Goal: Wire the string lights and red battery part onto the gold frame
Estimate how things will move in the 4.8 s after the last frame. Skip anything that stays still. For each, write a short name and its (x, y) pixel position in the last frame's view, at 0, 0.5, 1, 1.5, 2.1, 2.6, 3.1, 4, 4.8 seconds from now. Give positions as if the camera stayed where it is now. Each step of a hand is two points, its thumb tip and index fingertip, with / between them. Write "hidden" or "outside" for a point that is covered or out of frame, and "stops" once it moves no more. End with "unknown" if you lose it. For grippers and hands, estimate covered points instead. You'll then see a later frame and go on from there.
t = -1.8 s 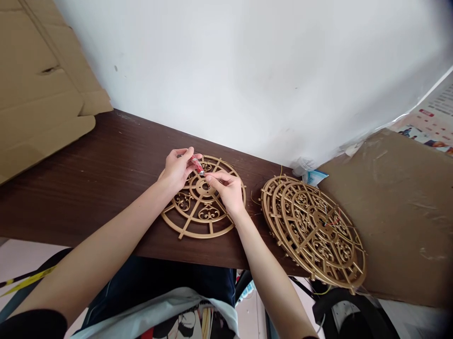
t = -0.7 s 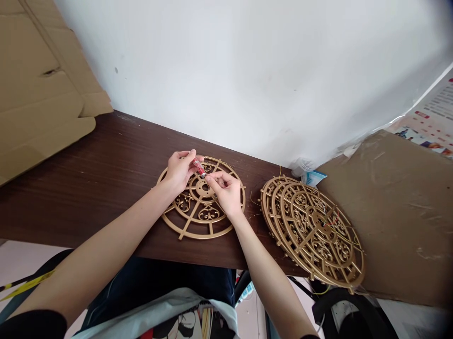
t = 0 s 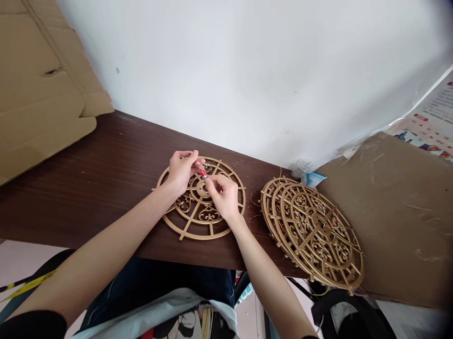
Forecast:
red battery: (202, 169) (203, 170) (203, 169) (203, 169) (203, 169) (202, 169) (202, 170) (199, 171) (192, 174)

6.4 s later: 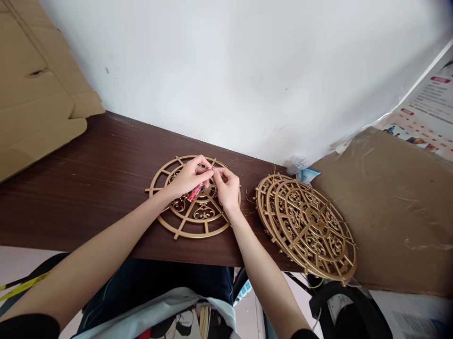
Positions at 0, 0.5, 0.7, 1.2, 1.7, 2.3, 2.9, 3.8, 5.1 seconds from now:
red battery: (195, 192) (196, 193) (195, 192) (195, 192) (195, 191) (196, 190) (201, 182) (205, 173) (202, 170)
thin gold string light wire: (214, 169) (213, 169) (213, 168) (213, 170) (212, 169) (212, 167) (222, 166) (222, 175) (221, 176)
left hand: (214, 174)/(210, 170) (213, 173)/(212, 170) (212, 172)/(212, 170) (213, 172)/(212, 170) (212, 170)/(211, 169) (212, 170)/(210, 169) (209, 161)/(208, 158) (212, 193)/(211, 190) (199, 183)/(205, 188)
right hand: (215, 169)/(209, 172) (214, 170)/(209, 172) (214, 170)/(209, 172) (213, 169)/(208, 172) (213, 170)/(207, 170) (213, 169)/(209, 169) (228, 165)/(226, 166) (240, 167)/(242, 165) (238, 168)/(240, 166)

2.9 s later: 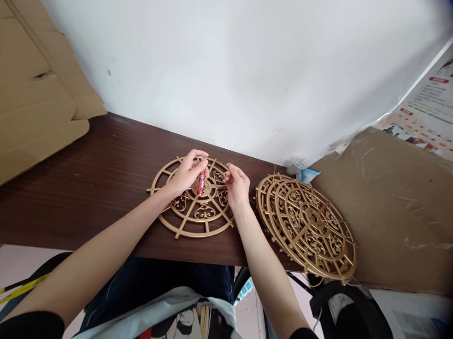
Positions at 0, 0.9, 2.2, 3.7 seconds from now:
red battery: (202, 183) (205, 174) (203, 170) hidden
thin gold string light wire: (222, 167) (222, 176) stops
left hand: (209, 162)/(209, 158) (213, 193)/(212, 190) (200, 183)/(206, 188) (203, 184)/(205, 189)
right hand: (228, 165)/(226, 166) (240, 167)/(242, 166) stops

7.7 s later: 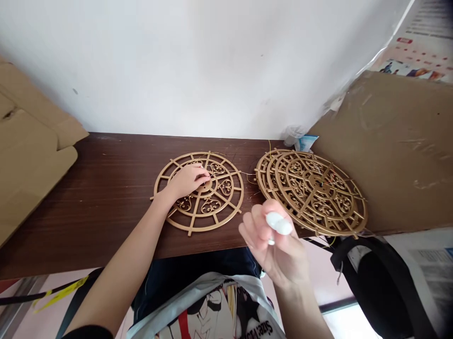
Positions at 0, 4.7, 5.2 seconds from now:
thin gold string light wire: (226, 172) (217, 164) (207, 166)
left hand: (210, 177)/(210, 182) (208, 172)/(208, 177) (206, 169)/(207, 173)

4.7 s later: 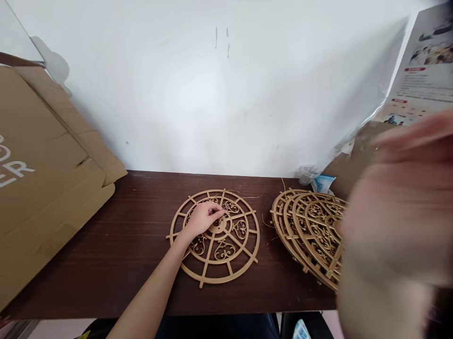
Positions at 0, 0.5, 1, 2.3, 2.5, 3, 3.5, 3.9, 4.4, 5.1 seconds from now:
thin gold string light wire: (234, 202) (224, 204) (222, 203) (224, 203) (227, 202) (226, 201) (224, 203) (223, 205) (214, 203) (215, 203)
left hand: (225, 211)/(224, 215) (223, 207)/(224, 211) (221, 203)/(222, 208) (213, 205)/(218, 206) (211, 210)/(219, 211) (214, 208)/(218, 208) (221, 207)/(220, 212) (220, 208)/(219, 211) (212, 202)/(211, 206) (212, 203)/(211, 208)

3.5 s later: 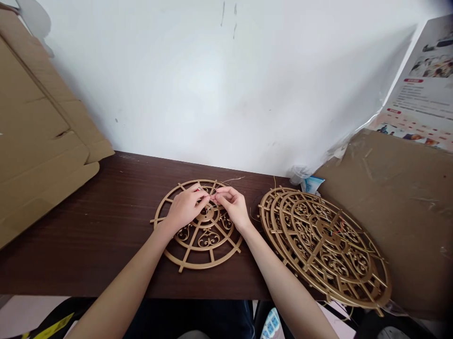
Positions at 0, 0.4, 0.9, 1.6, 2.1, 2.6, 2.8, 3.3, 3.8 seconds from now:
thin gold string light wire: (213, 194) (212, 195) (203, 193) (204, 193) (204, 194) (205, 194) (202, 195) (205, 196) (230, 186)
left hand: (209, 197)/(208, 203) (209, 198)/(207, 202) (201, 192)/(200, 196) stops
right hand: (215, 196)/(216, 194) (215, 198)/(213, 197) (203, 211)/(203, 204) (208, 208)/(207, 208) (207, 209)/(206, 212) (203, 214)/(204, 217) (197, 220)/(201, 221) (201, 218)/(207, 221) (230, 188)/(224, 189)

